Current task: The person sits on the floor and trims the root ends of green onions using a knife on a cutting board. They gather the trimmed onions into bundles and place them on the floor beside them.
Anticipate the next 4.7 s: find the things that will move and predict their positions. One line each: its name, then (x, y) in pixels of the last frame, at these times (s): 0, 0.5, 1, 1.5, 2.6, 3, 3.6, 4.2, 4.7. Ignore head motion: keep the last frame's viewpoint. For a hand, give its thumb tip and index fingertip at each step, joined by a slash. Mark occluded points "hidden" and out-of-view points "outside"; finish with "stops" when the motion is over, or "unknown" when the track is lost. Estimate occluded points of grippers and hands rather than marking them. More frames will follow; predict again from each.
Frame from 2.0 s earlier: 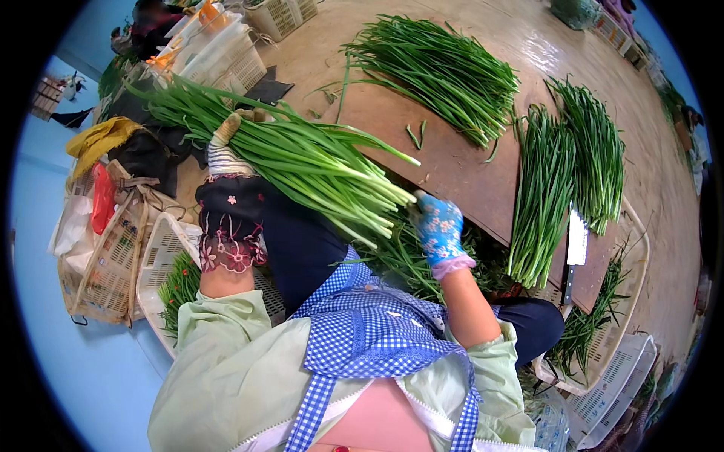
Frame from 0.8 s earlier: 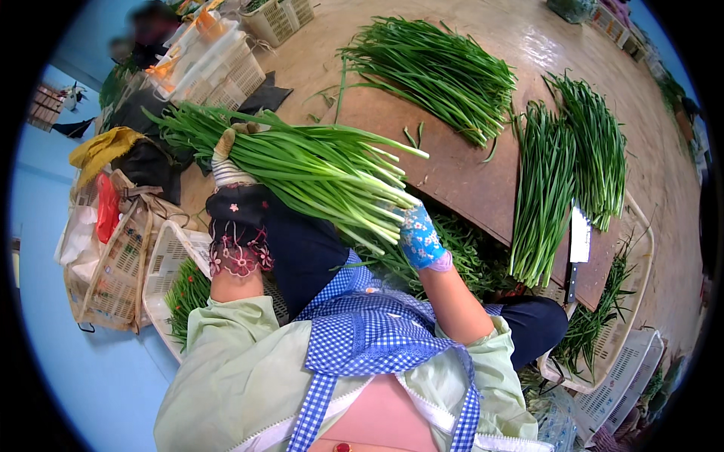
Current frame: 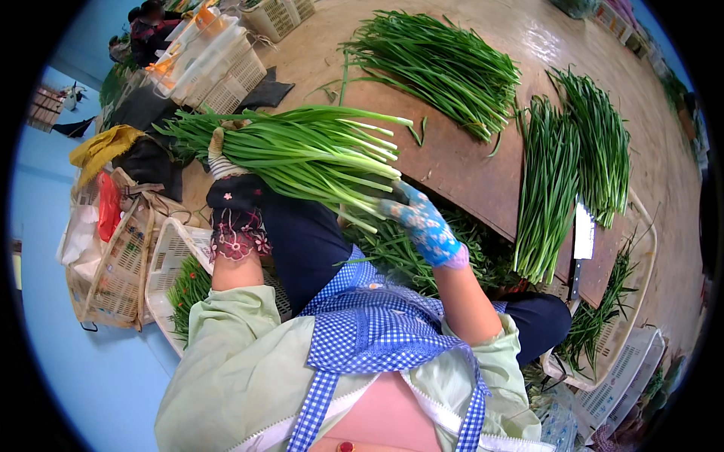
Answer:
bunch of green onions: (288, 153) (303, 153) (316, 149) (308, 141) (302, 136) (281, 123) (298, 131) (311, 142) (323, 141)
single green onion stalk: hidden hidden hidden hidden (439, 166) (409, 230) (539, 215) (523, 204) (523, 204)
left hand: (216, 131)/(227, 125) (231, 137)/(248, 131) (240, 132)/(256, 124) (233, 134)/(245, 127) (235, 136)/(246, 131) (212, 138)/(219, 131) (230, 142)/(245, 132) (237, 134)/(247, 131) (252, 129)/(262, 125)
right hand: (385, 203)/(384, 186) (389, 175)/(371, 170) (392, 178)/(382, 166) (436, 219)/(441, 203) (530, 198)/(527, 192) (483, 220)/(481, 214) (563, 260)/(566, 251) (416, 197)/(405, 203) (385, 177)/(380, 165)

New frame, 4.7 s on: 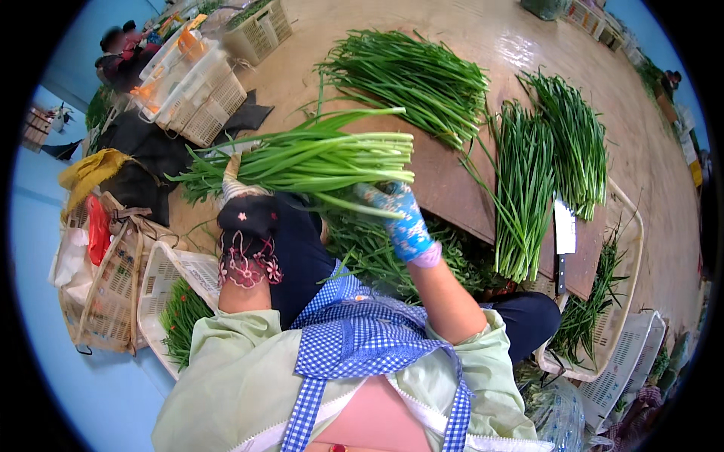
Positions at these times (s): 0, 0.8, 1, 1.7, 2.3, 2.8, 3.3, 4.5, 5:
bunch of green onions: (303, 160) (282, 160) (287, 156) (301, 162) (298, 172) (293, 176) (291, 178) (289, 193) (284, 194)
left hand: (235, 152)/(244, 148) (210, 156)/(220, 152) (217, 156)/(229, 147) (228, 148)/(247, 141) (224, 151)/(238, 144) (220, 158)/(233, 150) (221, 161)/(233, 154) (206, 171)/(227, 160) (213, 166)/(226, 158)
right hand: (362, 191)/(357, 179) (388, 217)/(378, 218) (396, 205)/(388, 200) (386, 181)/(374, 182) (380, 209)/(371, 191) (359, 213)/(366, 194) (370, 206)/(373, 190) (418, 222)/(422, 212) (442, 238)/(443, 231)

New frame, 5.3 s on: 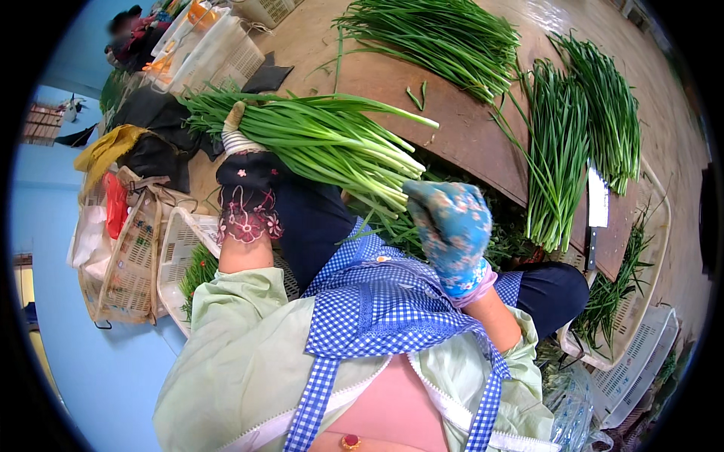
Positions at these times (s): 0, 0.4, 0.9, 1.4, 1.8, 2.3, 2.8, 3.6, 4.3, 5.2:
bunch of green onions: (305, 138) (298, 128) (302, 127) (309, 128) (308, 137) (293, 130) (321, 134) (313, 125) (315, 130) (308, 127)
left hand: (237, 104)/(253, 98) (234, 96)/(245, 91) (235, 97)/(249, 92) (240, 99)/(258, 93) (229, 103)/(255, 92) (210, 113)/(233, 100) (248, 104)/(264, 100) (240, 98)/(261, 89) (242, 95)/(268, 90) (221, 100)/(236, 93)
right hand: (417, 201)/(414, 189) (400, 173)/(402, 163) (383, 171)/(379, 154) (392, 167)/(383, 143) (410, 178)/(402, 161) (414, 177)/(416, 153) (411, 166)/(408, 151) (404, 149)/(395, 135) (399, 170)/(403, 149) (400, 162)/(394, 144)

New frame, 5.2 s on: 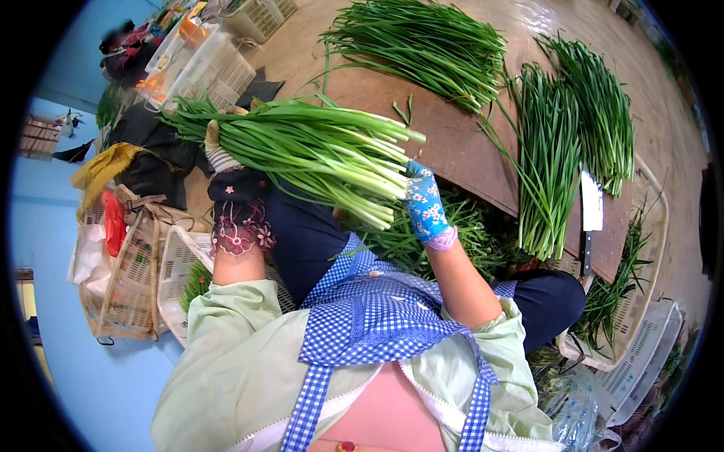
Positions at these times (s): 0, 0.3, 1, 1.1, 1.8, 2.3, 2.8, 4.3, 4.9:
bunch of green onions: (296, 147) (301, 151) (306, 151) (298, 146) (302, 147) (283, 128) (285, 138) (296, 134) (305, 135)
left hand: (210, 123)/(224, 115) (217, 127)/(232, 119) (221, 131)/(241, 117) (218, 131)/(239, 119) (224, 131)/(245, 120) (215, 120)/(228, 114) (220, 114)/(232, 109) (241, 88)/(250, 86) (256, 103)/(266, 106)
right hand: (387, 179)/(381, 160) (395, 174)/(391, 160) (376, 179)/(363, 167) (405, 181)/(392, 172) (436, 192)/(429, 186) (366, 174)/(358, 154) (418, 218)/(417, 211) (394, 213)/(392, 200) (361, 168)/(355, 159)

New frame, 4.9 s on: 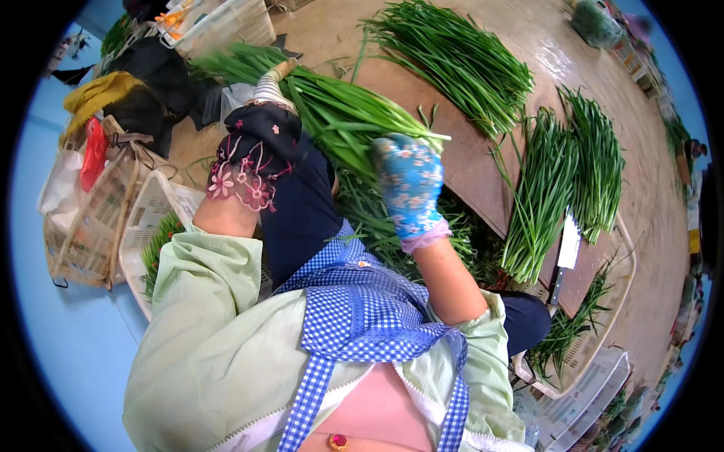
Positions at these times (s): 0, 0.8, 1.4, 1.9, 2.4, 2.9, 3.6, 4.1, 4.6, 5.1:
bunch of green onions: (328, 111) (312, 126) (270, 133) (259, 127) (268, 111) (336, 80) (393, 130) (614, 135) (609, 193) (601, 190)
left hand: (290, 64)/(299, 71) (273, 76)/(285, 83) (222, 91)/(235, 81) (239, 93)/(250, 86) (258, 83)/(266, 84) (363, 113)/(382, 119) (360, 72)/(387, 77) (624, 57)/(621, 62) (540, 260)/(551, 241) (532, 255)/(538, 234)
right hand: (386, 158)/(384, 148) (398, 170)/(397, 163) (422, 330)/(465, 266) (319, 208)/(335, 129) (344, 179)/(349, 127) (410, 110)/(400, 61) (412, 244)/(443, 191) (554, 190)/(584, 175) (600, 227)/(603, 226) (587, 225)/(591, 220)

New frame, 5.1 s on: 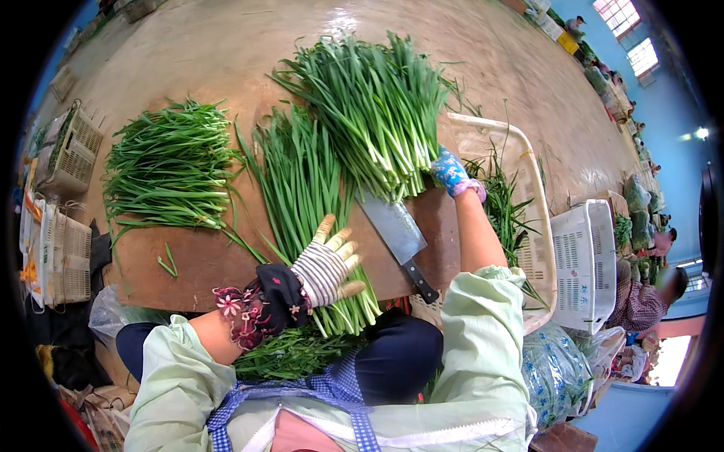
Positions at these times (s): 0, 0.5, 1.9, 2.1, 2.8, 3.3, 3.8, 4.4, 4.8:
left hand: (363, 285)/(359, 252) (359, 271)/(359, 243) (438, 167)/(442, 149) (434, 169)/(441, 148) (436, 168)/(442, 148) (398, 259)/(415, 226) (311, 275)/(285, 241) (258, 279)/(254, 255) (203, 280)/(206, 263)
right hand: (429, 163)/(431, 152) (429, 170)/(434, 157) (512, 81)/(513, 75) (402, 67)/(405, 58) (425, 44)/(428, 38) (354, 120)/(341, 106) (359, 237)/(382, 212) (295, 256)/(318, 207) (218, 224)/(227, 169)

